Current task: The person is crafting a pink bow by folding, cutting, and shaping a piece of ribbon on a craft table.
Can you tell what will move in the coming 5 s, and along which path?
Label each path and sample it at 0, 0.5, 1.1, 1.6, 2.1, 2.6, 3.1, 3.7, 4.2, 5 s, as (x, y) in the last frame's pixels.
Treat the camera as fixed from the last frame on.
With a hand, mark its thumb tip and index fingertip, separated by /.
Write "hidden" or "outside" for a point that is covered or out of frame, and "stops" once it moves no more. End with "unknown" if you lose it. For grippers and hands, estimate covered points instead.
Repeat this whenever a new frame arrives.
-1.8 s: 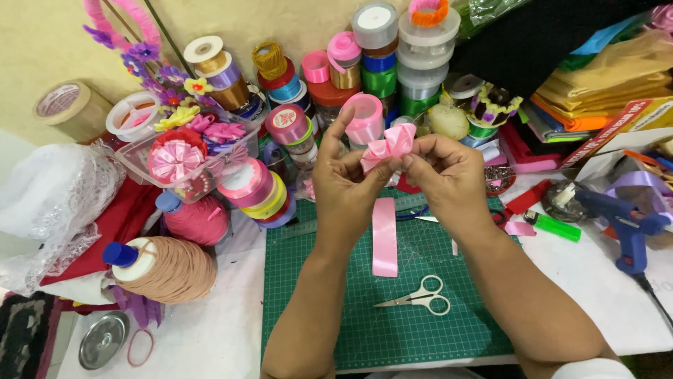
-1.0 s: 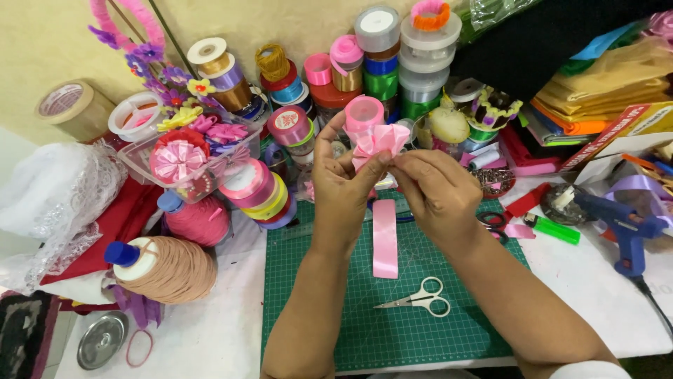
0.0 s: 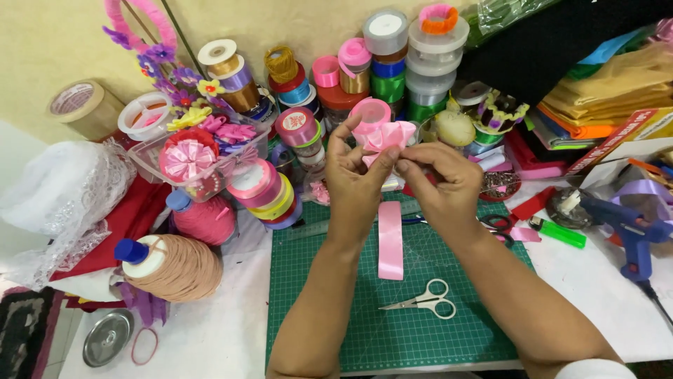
folded pink ribbon bow: (388, 141) (404, 146) (424, 136) (426, 134) (455, 127) (444, 131) (448, 128) (469, 128) hidden (453, 150)
left hand: (403, 150)/(367, 115) (406, 157)/(374, 122) (411, 157)/(387, 127) (402, 159)/(377, 130) (414, 164)/(384, 119) (399, 155)/(355, 118) (405, 155)/(363, 122) (393, 154)/(391, 139) (399, 157)/(395, 143) (399, 157)/(392, 158)
right hand: (398, 158)/(399, 156) (406, 154)/(406, 152) (402, 152)/(400, 148) (395, 158)/(392, 161) (409, 144)/(407, 154) (399, 153)/(402, 157) (406, 147)/(402, 158) (409, 152)/(408, 166) (409, 155)/(410, 170) (404, 161)/(405, 173)

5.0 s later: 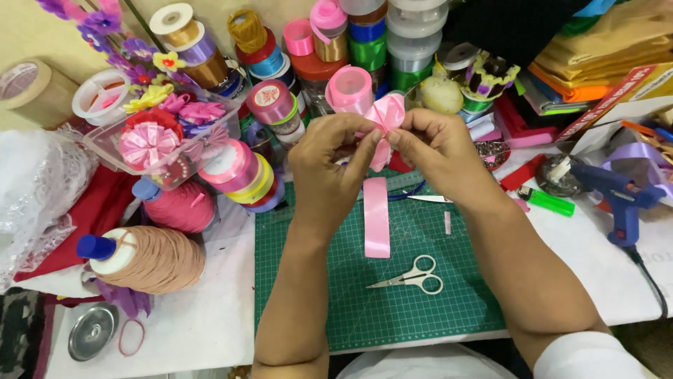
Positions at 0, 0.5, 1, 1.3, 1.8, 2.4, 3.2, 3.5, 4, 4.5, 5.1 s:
folded pink ribbon bow: (384, 124) (366, 152) hidden hidden (316, 220) stops
pink satin ribbon strip: (376, 217) (376, 217) (376, 217) (376, 217) (376, 217) (376, 217) (370, 226) (370, 202) (448, 87) (559, 76) (457, 74)
bunch of pink ribbon strips: hidden hidden hidden hidden hidden hidden (374, 237) (373, 225) (377, 210) (373, 209) (374, 227)
left hand: (377, 130)/(369, 131) (343, 121)/(359, 104) (367, 139)/(370, 115) (349, 138)/(348, 114) (233, 198)/(147, 148) (262, 192)/(191, 134) (306, 176)/(261, 123) (357, 168)/(333, 119) (379, 174)/(366, 166) (373, 206)/(373, 161) (406, 179)/(416, 170)
right hand: (386, 134)/(388, 148) (383, 146)/(388, 157) (375, 158)/(377, 166) (368, 163)/(368, 169) (331, 218)/(346, 225) (376, 213)/(355, 211) (371, 215)/(367, 218) (372, 176)/(366, 177) (459, 113)/(456, 106) (580, 103)/(572, 79) (463, 117)/(461, 105)

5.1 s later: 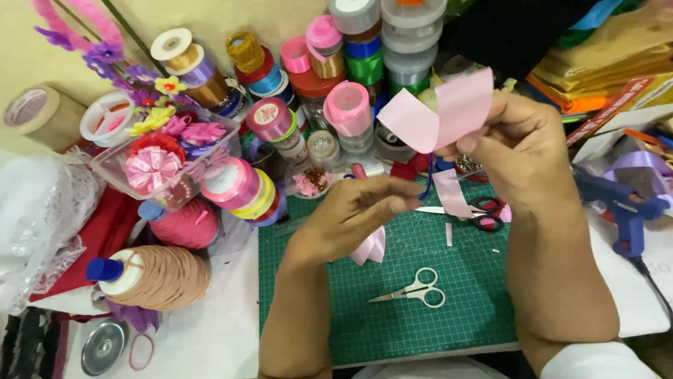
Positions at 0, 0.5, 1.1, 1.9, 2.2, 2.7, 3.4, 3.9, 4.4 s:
pink satin ribbon strip: (440, 118) (389, 180) (405, 178) (397, 157) (392, 166) (396, 166) (401, 162) (398, 163) (400, 174)
left hand: (401, 201)/(413, 188) (379, 164)/(364, 131) (401, 169)/(378, 119) (371, 158)/(332, 110) (371, 169)/(324, 108) (375, 171)/(333, 110) (377, 167)/(340, 112) (386, 160)/(325, 108) (395, 166)/(329, 105)
right hand: (457, 140)/(455, 127) (427, 184)/(412, 193) (414, 148)/(431, 105) (411, 152)/(409, 151) (403, 155)/(409, 151) (408, 149)/(418, 147) (409, 149)/(429, 150) (404, 154)/(423, 154) (404, 175)/(406, 130)

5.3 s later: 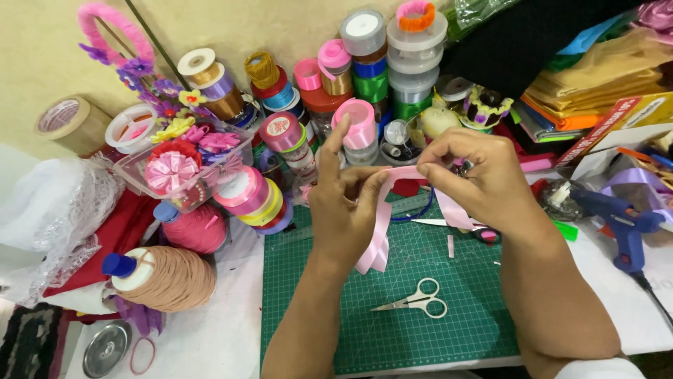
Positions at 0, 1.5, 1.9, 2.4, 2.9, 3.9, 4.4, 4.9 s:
pink satin ribbon strip: (397, 175) (350, 147) (384, 152) (391, 157) (395, 155) (406, 151) stops
left hand: (384, 167)/(342, 114) (336, 150)/(334, 137) (372, 162)/(373, 138) (374, 169)/(383, 139) (374, 178)/(387, 145) (389, 175)/(393, 147) (397, 179)/(391, 148) (400, 180)/(391, 147)
right hand: (420, 165)/(420, 166) (389, 195)/(369, 186) (381, 173)/(381, 174) (385, 178)/(382, 176) (392, 171)/(392, 169) (398, 160)/(406, 155) (401, 161)/(411, 156) (404, 160)/(412, 158)

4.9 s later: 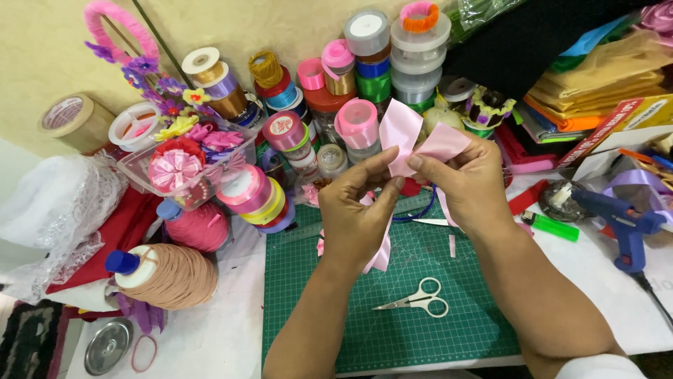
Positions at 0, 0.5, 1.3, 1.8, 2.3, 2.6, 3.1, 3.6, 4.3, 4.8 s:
pink satin ribbon strip: (408, 152) (409, 153) (418, 146) (414, 149) (394, 145) (376, 137) (374, 136) (380, 138) (392, 144) (391, 143)
left hand: (404, 179)/(395, 146) (404, 181)/(398, 148) (410, 179)/(361, 121) (407, 178)/(348, 116) (393, 170)/(339, 114) (388, 166)/(332, 117) (391, 165)/(343, 117) (392, 167)/(334, 118) (400, 171)/(329, 115) (393, 169)/(318, 116)
right hand: (407, 160)/(415, 158) (406, 157)/(416, 152) (409, 156)/(426, 149) (403, 162)/(418, 154) (394, 164)/(402, 153) (385, 171)/(386, 165) (385, 172)/(384, 169) (386, 175)/(388, 174) (400, 162)/(407, 170) (399, 165)/(405, 152)

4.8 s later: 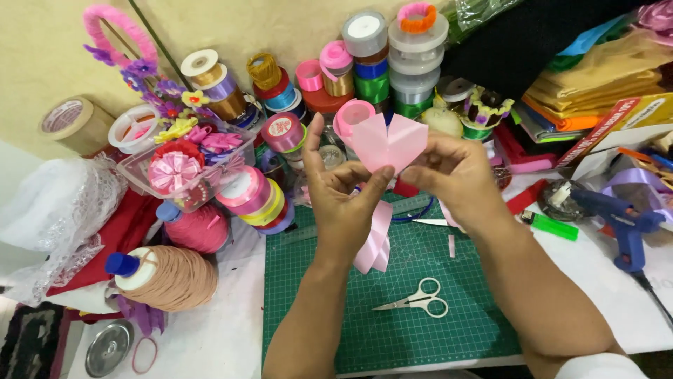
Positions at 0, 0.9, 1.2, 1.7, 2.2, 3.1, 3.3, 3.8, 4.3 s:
pink satin ribbon strip: (388, 144) (415, 166) (411, 162) (403, 158) (394, 179) (378, 187) (374, 185) (373, 186) (367, 184)
left hand: (391, 171)/(316, 118) (403, 188)/(348, 117) (385, 171)/(315, 117) (385, 163)/(316, 126) (386, 169)/(313, 118) (369, 177)/(321, 118) (368, 174)/(316, 119) (375, 169)/(319, 120) (370, 167)/(314, 120)
right hand: (397, 166)/(402, 153) (398, 184)/(402, 142) (400, 167)/(414, 126) (379, 177)/(396, 137) (393, 174)/(395, 138) (385, 175)/(390, 169) (382, 169)/(387, 163) (384, 168)/(384, 173) (386, 172)/(369, 169)

